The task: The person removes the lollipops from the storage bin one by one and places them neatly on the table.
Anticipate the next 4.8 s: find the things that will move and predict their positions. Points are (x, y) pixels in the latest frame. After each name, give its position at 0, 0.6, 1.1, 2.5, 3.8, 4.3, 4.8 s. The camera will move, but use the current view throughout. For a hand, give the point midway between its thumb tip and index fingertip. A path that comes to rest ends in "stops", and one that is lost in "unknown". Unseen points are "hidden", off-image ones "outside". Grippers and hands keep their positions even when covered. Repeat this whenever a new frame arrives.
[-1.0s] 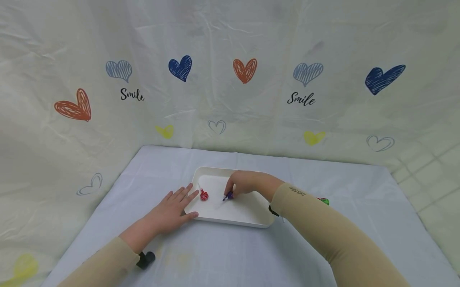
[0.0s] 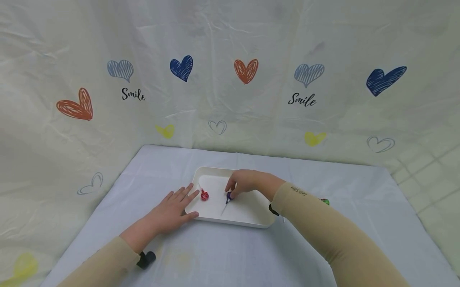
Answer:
purple lollipop: (229, 197) (230, 197) (230, 193) (282, 185) (337, 203) stops
right hand: (234, 196) (235, 197) (235, 193) (287, 185) (342, 203) (340, 204) (340, 198)

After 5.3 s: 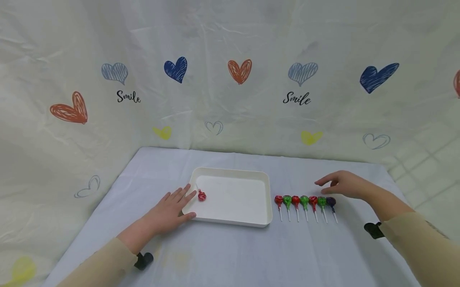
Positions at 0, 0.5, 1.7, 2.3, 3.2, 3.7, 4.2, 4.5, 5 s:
red lollipop: (201, 196) (201, 196) (201, 196) (201, 196) (204, 198) (218, 198) (229, 197) stops
right hand: (324, 190) (302, 182) (234, 186) (213, 194) (208, 200) (223, 200) (234, 197) (234, 195) (234, 199)

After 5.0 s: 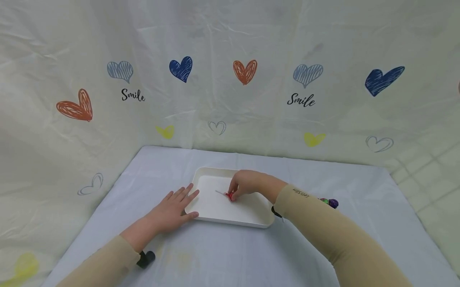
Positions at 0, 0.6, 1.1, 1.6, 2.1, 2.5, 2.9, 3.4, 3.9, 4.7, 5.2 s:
red lollipop: (231, 196) (235, 197) (235, 197) (235, 197) (236, 197) (236, 197) (237, 193) (243, 184) (266, 181) (324, 196) (345, 200)
right hand: (237, 199) (240, 199) (241, 195) (241, 197) (241, 198) (242, 200) (242, 194) (248, 185) (271, 183) (329, 198) (349, 202)

